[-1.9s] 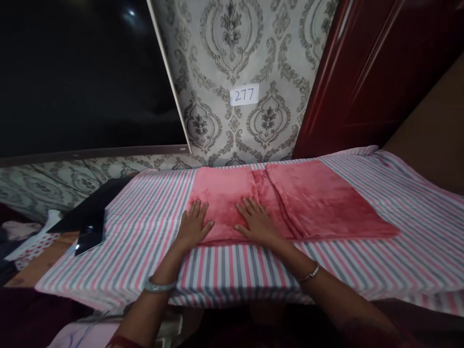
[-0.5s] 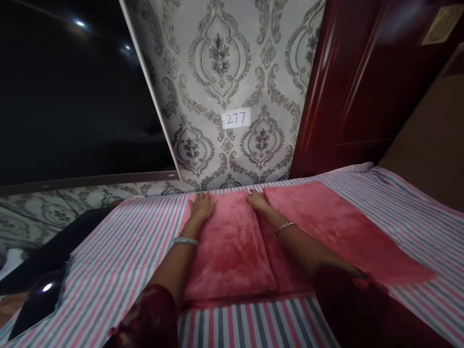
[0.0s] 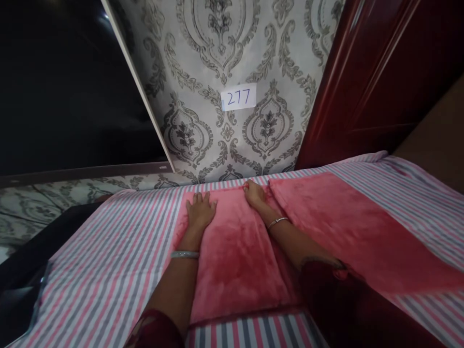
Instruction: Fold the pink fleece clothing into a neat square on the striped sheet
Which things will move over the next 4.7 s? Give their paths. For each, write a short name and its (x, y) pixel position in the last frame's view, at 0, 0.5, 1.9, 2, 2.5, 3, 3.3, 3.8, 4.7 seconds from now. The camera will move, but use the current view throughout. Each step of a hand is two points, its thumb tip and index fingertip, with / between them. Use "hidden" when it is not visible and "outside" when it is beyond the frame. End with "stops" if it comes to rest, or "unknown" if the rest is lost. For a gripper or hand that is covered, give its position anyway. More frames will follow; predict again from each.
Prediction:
left hand: (214, 200)/(208, 193) (215, 200)/(208, 193) (211, 199)/(211, 195) (213, 199)/(212, 195) (285, 216)/(300, 205) (279, 216)/(292, 209) (299, 213)/(297, 202) (299, 223)/(295, 207) (222, 236)/(218, 218)
right hand: (246, 188)/(244, 187) (232, 193)/(233, 180) (262, 257)/(252, 232) (297, 264)/(286, 234) (321, 289)/(312, 252) (323, 290)/(304, 270) (326, 250)/(322, 224) (311, 255)/(310, 231) (313, 257)/(309, 232)

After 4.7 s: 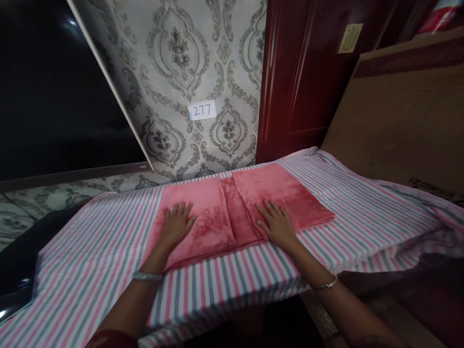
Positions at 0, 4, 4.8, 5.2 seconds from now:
pink fleece clothing: (238, 211) (276, 193) (278, 193) (261, 200)
left hand: (195, 217)/(192, 205) (255, 193)/(247, 183) (266, 209)/(255, 202) (229, 210)/(227, 199)
right hand: (258, 221)/(257, 206) (294, 187)/(279, 185) (363, 214)/(354, 212) (337, 221)/(335, 216)

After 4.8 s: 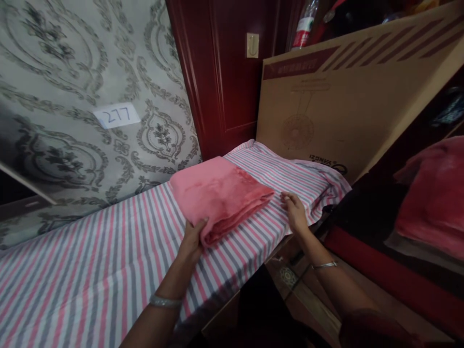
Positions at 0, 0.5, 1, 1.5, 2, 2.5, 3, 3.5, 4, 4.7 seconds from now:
pink fleece clothing: (219, 196) (203, 208) (140, 265) (135, 271) (130, 237) (153, 249) (154, 250) (156, 249) (160, 246) (157, 248)
left hand: (208, 216)/(199, 211) (168, 231)/(167, 218) (23, 325)/(18, 319) (75, 321)/(59, 306) unknown
right hand: (284, 196)/(280, 195) (271, 206)/(270, 201) (253, 206)/(253, 198) (184, 205)/(188, 202) (197, 202)/(199, 194) (223, 229)/(222, 220) (218, 236)/(219, 234) (221, 241)/(223, 237) (217, 237)/(226, 238) (220, 235)/(222, 229)

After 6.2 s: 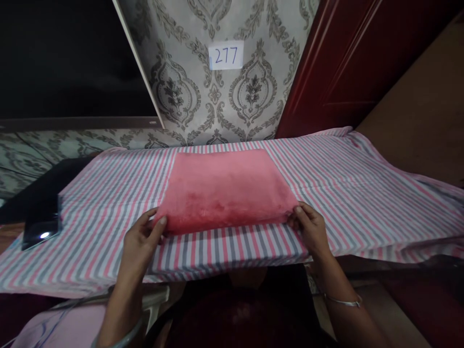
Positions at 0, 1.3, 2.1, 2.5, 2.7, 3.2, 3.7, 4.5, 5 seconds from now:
left hand: (170, 217)/(162, 209) (178, 191)/(175, 181) (173, 212)/(171, 206) (170, 210)/(169, 210) (171, 199)/(163, 182) (210, 194)/(206, 175) (212, 195)/(205, 177) (206, 163)/(199, 157) (206, 162)/(198, 156)
right hand: (293, 206)/(288, 208) (276, 186)/(276, 173) (281, 214)/(278, 209) (286, 211)/(284, 214) (295, 194)/(289, 185) (240, 189)/(241, 173) (241, 190)/(241, 175) (237, 164)/(238, 157) (237, 163)/(239, 155)

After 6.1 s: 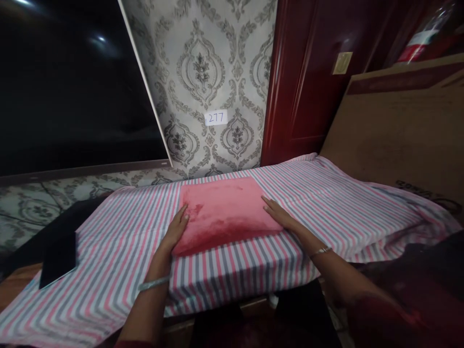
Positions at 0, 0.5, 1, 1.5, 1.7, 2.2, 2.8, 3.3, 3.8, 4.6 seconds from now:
pink fleece clothing: (223, 213) (223, 213) (227, 212) (238, 176) (242, 202) (235, 222) stops
left hand: (187, 214)/(187, 205) (197, 252)/(196, 229) (184, 251)/(190, 230) (164, 179)/(162, 165) (173, 158)/(172, 152) (212, 183)/(208, 175) (221, 200)/(212, 192) (215, 198)/(206, 193) (201, 208)/(198, 202) (230, 243)/(223, 222)
right hand: (264, 207)/(260, 197) (270, 234)/(266, 213) (273, 229)/(263, 215) (297, 156)/(298, 145) (276, 143)/(274, 137) (238, 178)/(236, 172) (234, 197)/(233, 190) (243, 194)/(244, 188) (267, 202)/(265, 194) (248, 225)/(243, 211)

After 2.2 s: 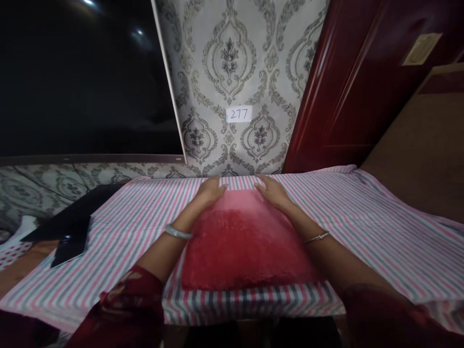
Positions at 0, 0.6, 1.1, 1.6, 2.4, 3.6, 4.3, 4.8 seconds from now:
left hand: (225, 186)/(222, 177) (233, 205)/(225, 194) (226, 203)/(217, 194) (210, 212)/(208, 204) (237, 260)/(232, 233) (199, 264)/(200, 252) (194, 257)/(194, 250) (198, 254)/(201, 251)
right hand: (256, 185)/(254, 177) (248, 205)/(248, 195) (259, 202)/(260, 195) (286, 217)/(285, 206) (261, 242)/(257, 224) (309, 253)/(308, 238) (309, 246)/(309, 236) (309, 248)/(308, 236)

